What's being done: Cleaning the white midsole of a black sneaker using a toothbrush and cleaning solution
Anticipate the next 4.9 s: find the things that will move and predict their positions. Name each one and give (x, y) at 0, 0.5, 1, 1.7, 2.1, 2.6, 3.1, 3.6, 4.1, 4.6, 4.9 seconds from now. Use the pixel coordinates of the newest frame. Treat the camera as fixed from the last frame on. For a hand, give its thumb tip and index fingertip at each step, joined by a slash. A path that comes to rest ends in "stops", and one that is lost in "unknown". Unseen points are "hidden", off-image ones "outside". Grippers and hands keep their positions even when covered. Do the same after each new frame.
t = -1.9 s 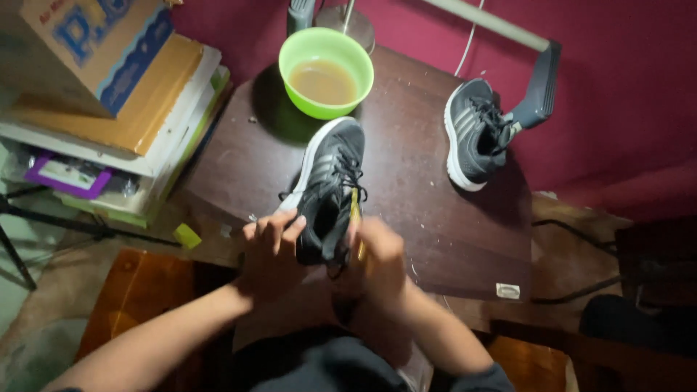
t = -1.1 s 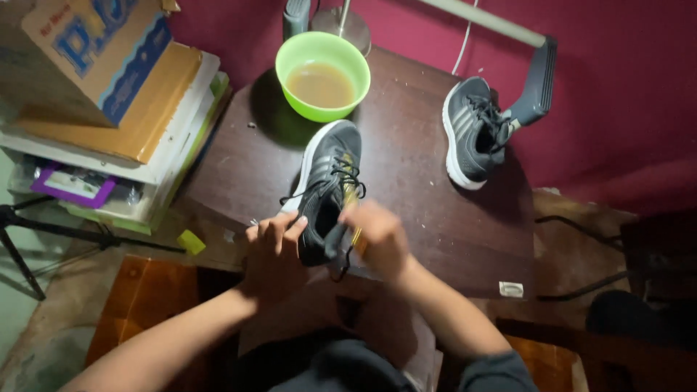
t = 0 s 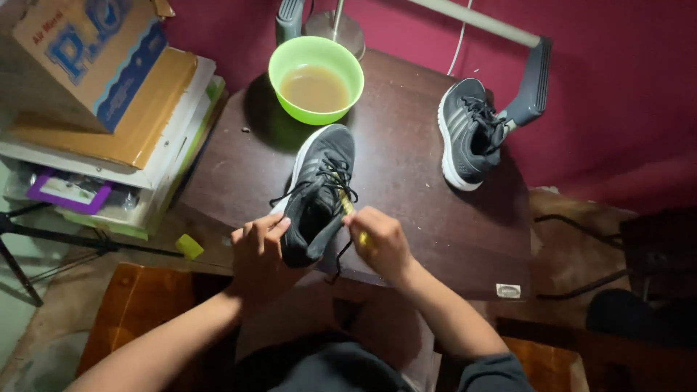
black sneaker with white midsole: (317, 194) (307, 190) (313, 194) (314, 194) (315, 193) (333, 189) (321, 191) stops
yellow toothbrush: (352, 216) (413, 181) (381, 193) (395, 208) (399, 209) (387, 192) (380, 181) (401, 202) (405, 196) (399, 209) (405, 206)
left hand: (318, 258)/(285, 220) (281, 237)/(255, 184) (283, 240)/(258, 190) (286, 239)/(263, 192) (285, 243)/(266, 189) (361, 212)/(335, 139) (341, 206)/(324, 172) (341, 206)/(327, 172) (342, 207)/(329, 173) (340, 201)/(329, 174) (337, 195)/(328, 173)
right hand: (345, 220)/(345, 226) (421, 186)/(423, 187) (384, 203)/(387, 204) (400, 219)/(403, 216) (406, 219)/(410, 217) (389, 201)/(395, 199) (382, 194)/(387, 192) (407, 216)/(412, 213) (411, 205)/(414, 206) (409, 234)/(408, 221) (419, 230)/(416, 215)

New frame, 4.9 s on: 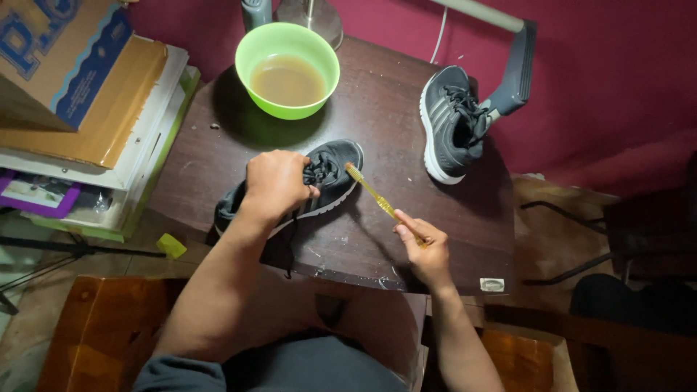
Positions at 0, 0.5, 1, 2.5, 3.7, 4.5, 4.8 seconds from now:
black sneaker with white midsole: (292, 191) (294, 208) (295, 210) (292, 198) (289, 184) (274, 173) (264, 170)
yellow toothbrush: (383, 203) (388, 206) (372, 190) (384, 189) (373, 189) (425, 170) (422, 211)
left hand: (312, 193)/(303, 169) (321, 205)/(320, 180) (322, 202)/(325, 193) (312, 205)/(309, 184) (284, 169)/(282, 160) (277, 154)/(255, 100) (266, 195)/(263, 135)
right hand: (398, 227)/(395, 211) (406, 240)/(403, 222) (400, 219)/(381, 192) (407, 222)/(392, 195) (389, 212)/(376, 197) (428, 195)/(427, 176) (425, 243)/(428, 221)

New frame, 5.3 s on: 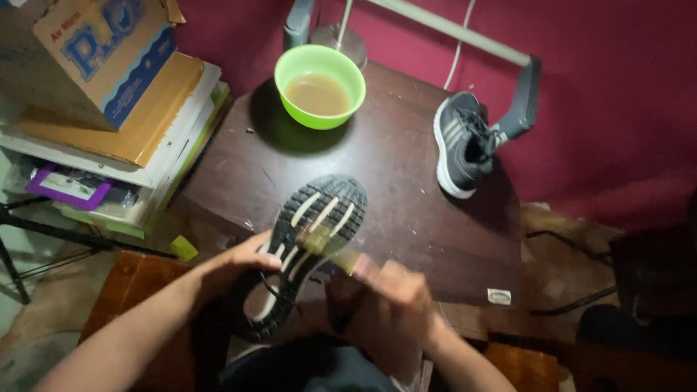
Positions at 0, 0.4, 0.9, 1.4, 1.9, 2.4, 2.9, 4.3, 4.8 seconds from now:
black sneaker with white midsole: (305, 250) (298, 258) (295, 262) (297, 262) (293, 267) (308, 270) (311, 255) (294, 235) (293, 237)
yellow toothbrush: (343, 258) (349, 246) (328, 283) (362, 222) (330, 265) (365, 226) (368, 228) (370, 229) (332, 277)
left hand: (278, 266)/(305, 238) (262, 285)/(298, 228) (274, 285)/(296, 224) (273, 289)/(301, 228) (255, 289)/(298, 232) (277, 310)/(304, 238) (274, 311)/(293, 229) (268, 260)/(285, 223) (264, 259)/(289, 248)
right hand: (380, 291)/(359, 272) (369, 281)/(357, 264) (365, 301)/(341, 294) (391, 251)/(373, 230) (356, 292)/(343, 273) (390, 243)/(370, 247) (402, 255)/(372, 247) (393, 258)/(380, 240) (363, 302)/(348, 289)

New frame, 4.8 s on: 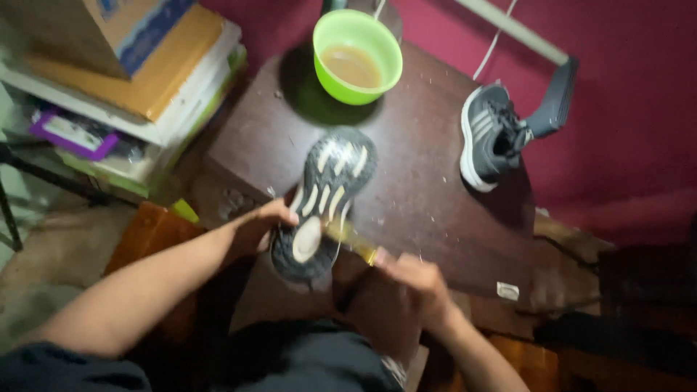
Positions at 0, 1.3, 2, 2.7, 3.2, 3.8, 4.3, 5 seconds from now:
black sneaker with white midsole: (325, 205) (333, 204) (335, 207) (331, 199) (338, 203) (340, 209) (343, 209) (337, 198)
yellow toothbrush: (362, 248) (359, 250) (356, 258) (395, 237) (385, 198) (339, 268) (350, 256) (371, 263)
left hand: (295, 223)/(318, 216) (301, 221)/(310, 167) (303, 219)/(321, 176) (300, 210)/(316, 172) (299, 207)/(324, 175) (311, 206)/(323, 186) (312, 202)/(311, 186) (304, 192)/(305, 180)
right hand: (391, 277)/(377, 262) (385, 278)/(372, 261) (390, 282)/(372, 263) (422, 265)/(410, 245) (410, 228)/(397, 203) (381, 290)/(357, 275) (372, 288)/(361, 255) (400, 292)/(389, 270)

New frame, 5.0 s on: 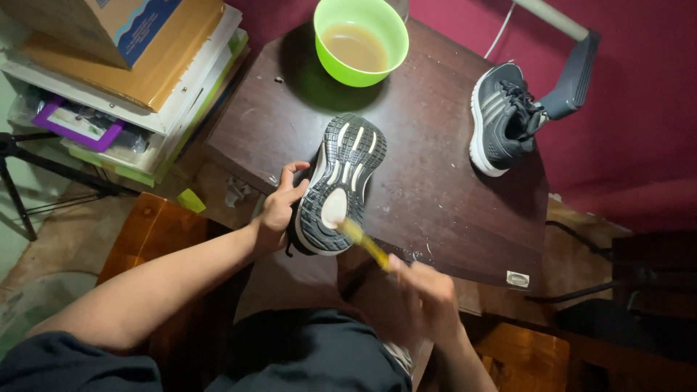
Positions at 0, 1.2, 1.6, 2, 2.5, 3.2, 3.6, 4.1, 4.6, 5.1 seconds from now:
yellow toothbrush: (376, 253) (379, 249) (385, 241) (345, 250) (346, 248) (341, 257) (359, 237) (389, 193) (382, 199) (400, 180)
left hand: (307, 180)/(307, 167) (303, 179)/(307, 169) (303, 179)/(308, 170) (313, 182)/(313, 170) (315, 183)/(318, 170) (313, 183)/(316, 170) (310, 179)/(314, 169) (309, 178)/(314, 163) (308, 181)/(318, 169) (314, 198)/(323, 197)
right hand: (405, 282)/(393, 259) (408, 274)/(398, 259) (414, 276)/(396, 259) (403, 277)/(364, 257) (404, 288)/(369, 258) (391, 274)/(362, 259) (408, 265)/(375, 245) (419, 222)/(397, 213) (412, 225)/(396, 210) (434, 212)/(410, 188)

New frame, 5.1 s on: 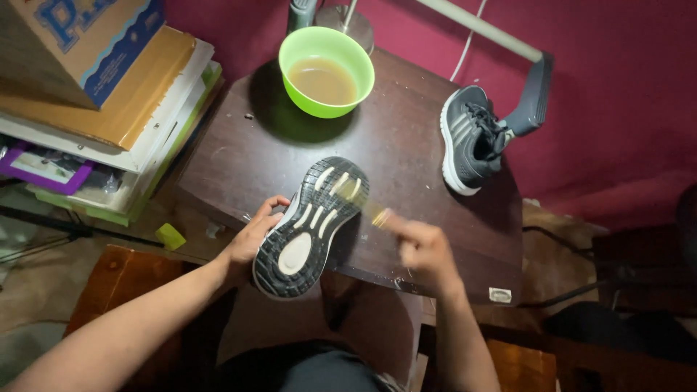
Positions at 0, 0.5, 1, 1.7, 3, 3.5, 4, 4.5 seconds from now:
black sneaker with white midsole: (310, 226) (302, 238) (302, 246) (301, 247) (296, 246) (304, 247) (306, 245) (314, 245)
yellow toothbrush: (374, 212) (338, 263) (315, 294) (406, 220) (334, 297) (413, 219) (407, 223) (406, 239)
left hand: (289, 236)/(298, 234) (285, 206)/(291, 195) (249, 223)/(259, 214) (299, 220)/(315, 208) (272, 268)/(287, 204) (275, 272)/(295, 206) (278, 274)/(299, 213) (284, 295)/(307, 245)
right hand: (409, 242)/(383, 219) (336, 296)/(347, 273) (351, 331)/(335, 308) (410, 250)/(412, 228) (373, 318)/(352, 304) (434, 251)/(420, 229) (431, 256)/(418, 235) (418, 291)/(413, 252)

